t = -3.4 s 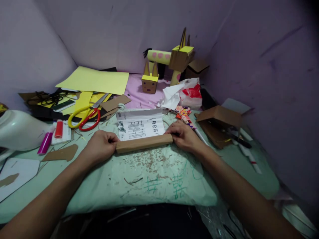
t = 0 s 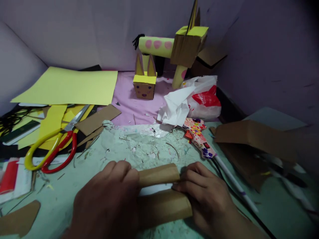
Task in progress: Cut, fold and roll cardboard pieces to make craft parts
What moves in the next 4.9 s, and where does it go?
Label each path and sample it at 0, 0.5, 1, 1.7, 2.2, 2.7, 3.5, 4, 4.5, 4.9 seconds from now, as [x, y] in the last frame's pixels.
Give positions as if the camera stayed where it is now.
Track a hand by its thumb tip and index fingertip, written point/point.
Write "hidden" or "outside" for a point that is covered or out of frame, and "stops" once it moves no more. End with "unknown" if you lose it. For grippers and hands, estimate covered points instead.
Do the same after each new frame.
brown cardboard sheet with white and green printed side: [152, 196] [153, 198] [153, 197] [132, 204] [115, 210] [149, 198] [144, 189] [145, 195] stops
left hand: [125, 186]/[132, 192] [136, 215]/[138, 190] [135, 214]/[138, 195] [80, 214]/[94, 195] [90, 235]/outside [100, 215]/[101, 224] [92, 234]/[88, 180] [157, 186]/[151, 161] [179, 182]/[169, 153] [91, 235]/[105, 186]
right hand: [186, 191]/[176, 196] [187, 190]/[181, 198] [184, 187]/[180, 187] unknown

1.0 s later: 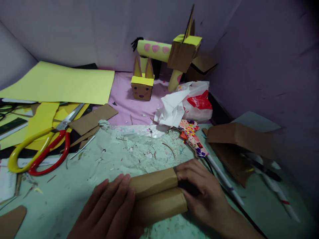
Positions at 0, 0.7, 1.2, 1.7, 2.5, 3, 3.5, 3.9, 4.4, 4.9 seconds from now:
brown cardboard sheet with white and green printed side: [150, 196] [130, 204] [112, 210] [145, 197] [140, 189] [142, 194] [139, 194] [141, 194] [140, 201] [136, 165]
left hand: [131, 214]/[135, 194] [75, 216]/[90, 196] outside [94, 218]/[95, 227] [91, 234]/[86, 179] [154, 184]/[148, 160] [175, 180]/[166, 153] [92, 233]/[104, 184] [87, 227]/[101, 228] unknown

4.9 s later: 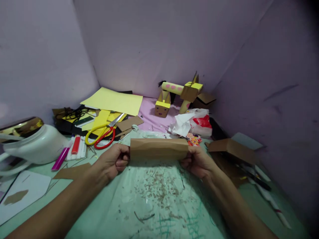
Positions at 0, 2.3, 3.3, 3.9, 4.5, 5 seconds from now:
brown cardboard sheet with white and green printed side: [159, 151] [136, 146] [168, 163] [164, 163] [161, 163] [157, 165]
right hand: [186, 154]/[190, 153] [211, 145]/[190, 151] [187, 144]/[180, 145] unknown

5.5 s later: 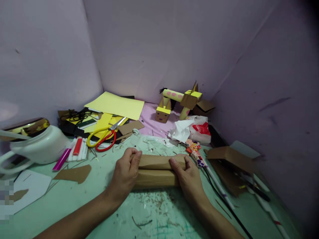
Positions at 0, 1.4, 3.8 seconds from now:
brown cardboard sheet with white and green printed side: [157, 171] [153, 169] [153, 177]
left hand: [140, 151]/[139, 158] [145, 152]/[139, 156] [165, 153]/[166, 141]
right hand: [171, 158]/[174, 160] [168, 162]/[174, 150] [160, 228]/[145, 223]

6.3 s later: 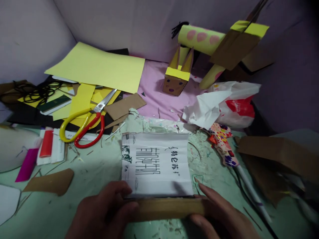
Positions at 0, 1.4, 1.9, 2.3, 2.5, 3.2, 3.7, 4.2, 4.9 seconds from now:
brown cardboard sheet with white and green printed side: [158, 183] [156, 177] [157, 170] [156, 162] [156, 162] [157, 171] [158, 189] [158, 199] [158, 203]
left hand: [131, 199]/[128, 193] [115, 188]/[125, 182] [115, 178]/[123, 184] [111, 182]/[122, 180] [113, 183]/[121, 181] [112, 183]/[120, 188] [120, 204]/[133, 183] outside/[146, 238] unknown
right hand: [198, 213]/[192, 182] [195, 184]/[184, 178] [194, 178]/[186, 180] [196, 177]/[186, 172] [196, 174]/[188, 172] [192, 179]/[187, 180] [217, 196]/[203, 191] outside/[172, 238] outside

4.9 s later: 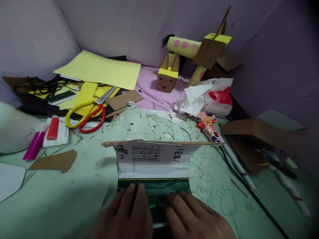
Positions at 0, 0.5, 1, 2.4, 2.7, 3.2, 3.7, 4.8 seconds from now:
brown cardboard sheet with white and green printed side: [155, 176] [154, 178] [154, 177] [158, 177] [154, 136] [154, 142] [155, 143] [154, 135]
right hand: [178, 206]/[167, 211] [173, 208]/[159, 204] [179, 205]/[166, 207] [178, 212]/[166, 209] [167, 165]/[160, 164] [167, 166]/[160, 166] [168, 166]/[159, 165] [172, 153]/[169, 157]

